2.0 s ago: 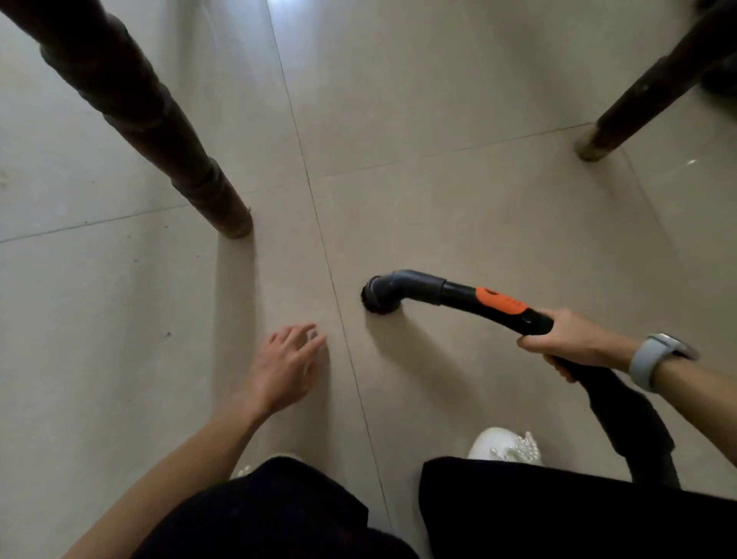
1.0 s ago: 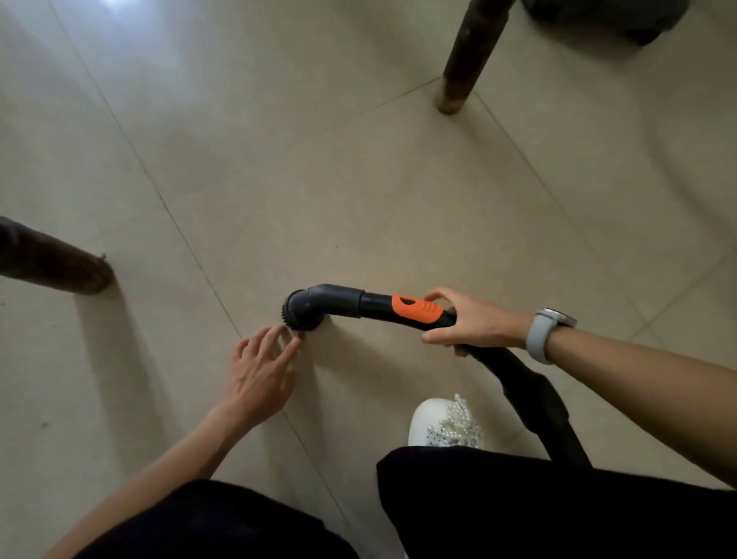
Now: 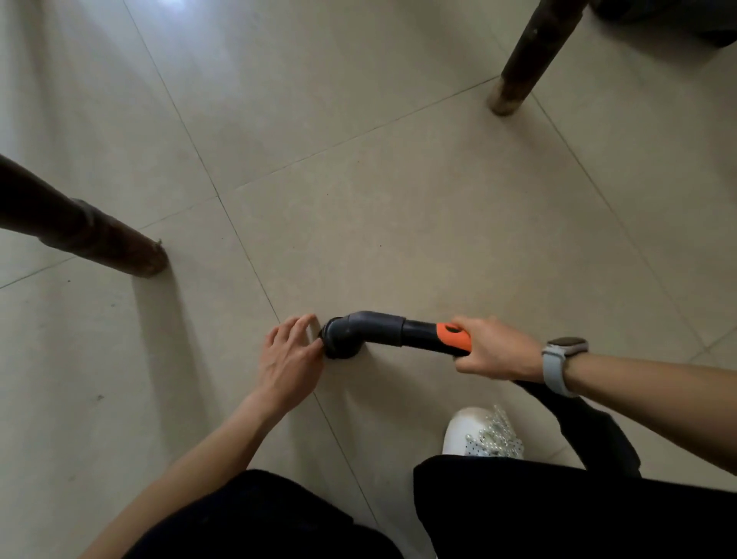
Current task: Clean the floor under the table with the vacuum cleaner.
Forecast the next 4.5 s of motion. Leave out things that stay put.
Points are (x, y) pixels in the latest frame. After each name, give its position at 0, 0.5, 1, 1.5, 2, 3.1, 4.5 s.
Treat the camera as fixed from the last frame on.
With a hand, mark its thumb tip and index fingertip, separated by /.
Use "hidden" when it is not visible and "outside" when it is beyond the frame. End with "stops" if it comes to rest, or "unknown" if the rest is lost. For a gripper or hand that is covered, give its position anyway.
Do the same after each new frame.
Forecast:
black vacuum hose with handle and brush nozzle: (461, 339) (475, 319) (444, 247) (324, 253) (239, 352) outside outside
left hand: (318, 356)/(320, 346) (301, 371)/(299, 349) (298, 354)/(291, 314) (229, 378)/(211, 341) (142, 478)/(129, 457) (76, 455)/(6, 417) (50, 388)/outside
right hand: (456, 353)/(442, 323) (473, 340)/(456, 310) (440, 270)/(432, 248) (316, 275)/(316, 251) (242, 383)/(242, 365) outside outside/(5, 191)

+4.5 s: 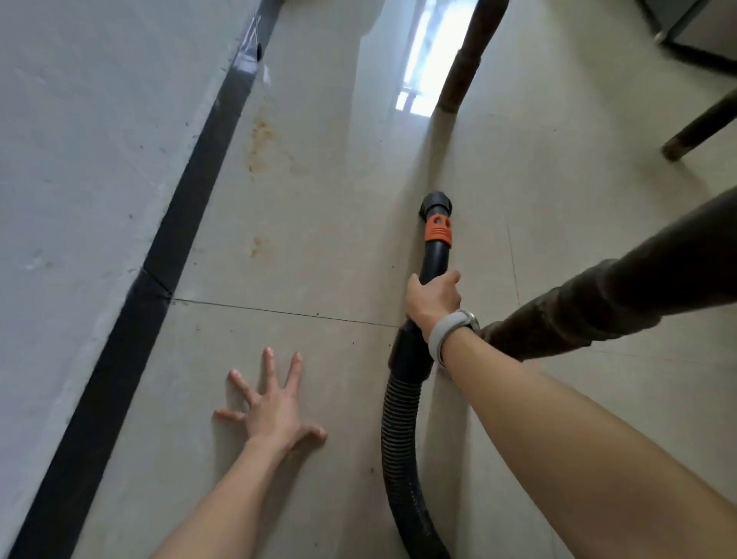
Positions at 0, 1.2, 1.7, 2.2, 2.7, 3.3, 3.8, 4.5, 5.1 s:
black vacuum hose with handle and brush nozzle: (434, 263) outside (621, 391) (570, 332) (553, 336) (570, 379) (673, 554) outside outside
left hand: (331, 429)/(298, 351) (588, 472)/(561, 432) (650, 421)/(596, 393) (581, 385)/(558, 391) (566, 392)/(557, 403) (581, 439)/(564, 460) outside unknown
right hand: (417, 275)/(436, 277) (709, 494)/(735, 520) (629, 348)/(615, 346) (561, 278)/(558, 284) (536, 279)/(530, 281) (552, 322)/(550, 314) (639, 458)/(635, 456) outside outside

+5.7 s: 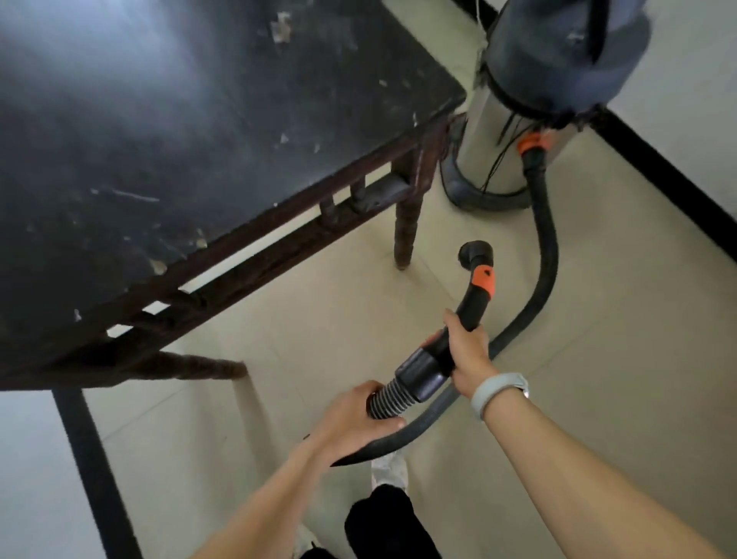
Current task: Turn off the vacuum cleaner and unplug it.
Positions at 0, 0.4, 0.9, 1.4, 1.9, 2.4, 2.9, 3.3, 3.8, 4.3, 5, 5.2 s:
black vacuum hose with handle and brush nozzle: (424, 369) (561, 186) outside outside outside outside outside outside outside outside outside outside
left hand: (406, 418)/(394, 398) (535, 261)/(513, 230) outside outside outside outside outside outside outside outside outside outside
right hand: (444, 308)/(451, 317) (610, 84)/(603, 108) outside outside outside outside outside outside outside outside outside outside

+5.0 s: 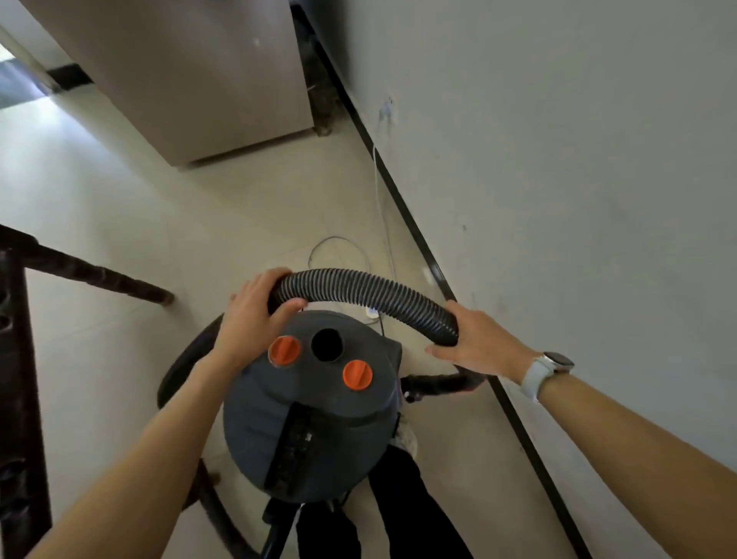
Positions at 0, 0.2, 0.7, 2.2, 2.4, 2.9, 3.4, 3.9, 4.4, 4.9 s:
black vacuum hose with handle and brush nozzle: (374, 292) (387, 270) (425, 331) outside (370, 555) (331, 476) (300, 467) (310, 468) (346, 323) (346, 323)
left hand: (309, 296)/(294, 274) (374, 262)/(361, 236) (383, 331)/(370, 309) outside outside outside/(262, 530) (245, 500)/(259, 465) (244, 545)/(258, 490) (241, 547)/(241, 499) (248, 501)/(248, 452)
right hand: (421, 348)/(432, 320) (418, 303)/(420, 272) (448, 353)/(452, 341) outside outside (337, 530)/(352, 512) (300, 558)/(288, 513) (299, 537)/(291, 501) outside/(296, 506) (354, 526)/(360, 484)

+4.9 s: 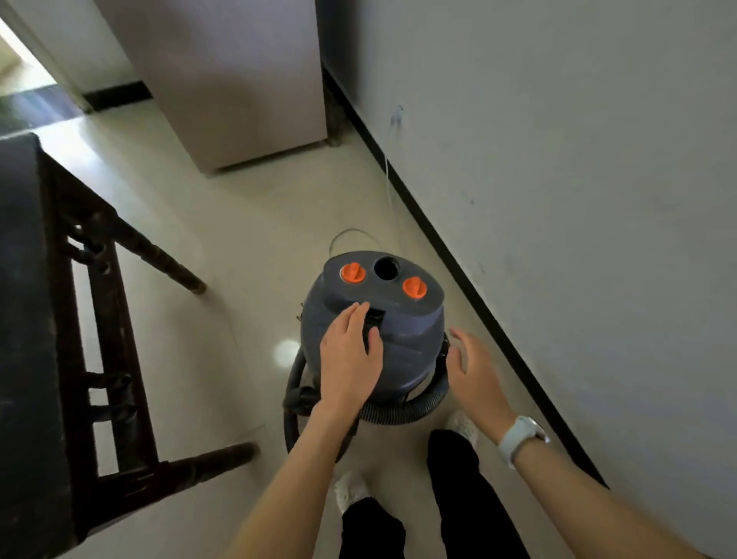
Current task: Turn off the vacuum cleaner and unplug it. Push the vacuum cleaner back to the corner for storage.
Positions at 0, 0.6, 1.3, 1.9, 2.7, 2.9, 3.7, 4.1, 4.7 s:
black power cord with plug: hidden (393, 275) (393, 275) (391, 273) (391, 258) (403, 248) (494, 239) (545, 253) (496, 289)
left hand: (372, 327)/(364, 300) (454, 225)/(442, 208) (405, 210)/(396, 207) (398, 277)/(396, 285) (400, 267)/(406, 269) (413, 255)/(418, 259) (509, 287)/(516, 294) (539, 347)/(542, 361) (506, 348)/(499, 350)
right hand: (448, 346)/(445, 326) (504, 209)/(492, 201) (441, 204)/(432, 203) (402, 265)/(387, 265) (406, 259)/(404, 264) (406, 249)/(403, 254) (494, 253)/(494, 249) (538, 268)/(540, 265) (490, 284)/(500, 281)

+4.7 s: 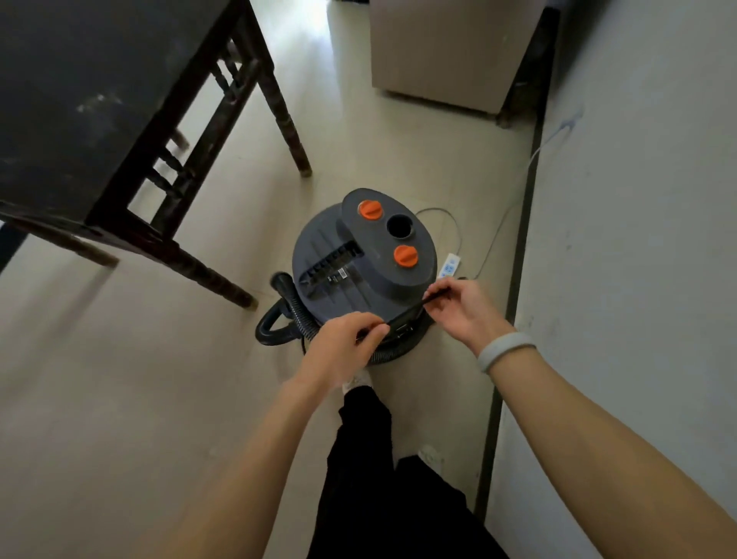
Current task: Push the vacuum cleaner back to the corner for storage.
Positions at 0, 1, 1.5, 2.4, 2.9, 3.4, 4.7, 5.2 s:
gray canister vacuum cleaner: (363, 267) (363, 267) (363, 267) (364, 265) (357, 269) (337, 241) (354, 202) (359, 162)
black power cord with plug: (443, 290) (336, 250) (339, 285) (330, 244) stops
left hand: (383, 325)/(385, 327) (342, 308)/(340, 310) (354, 317)/(349, 316) (339, 284)/(331, 245) (318, 281)/(324, 247) (295, 251)/(302, 219) (354, 203)/(334, 196) (363, 140)/(348, 138)
right hand: (442, 283)/(443, 280) (398, 285)/(386, 281) (418, 315)/(402, 312) (389, 292)/(399, 258) (377, 306)/(382, 259) (348, 274)/(355, 230) (398, 189)/(380, 159) (399, 138)/(392, 104)

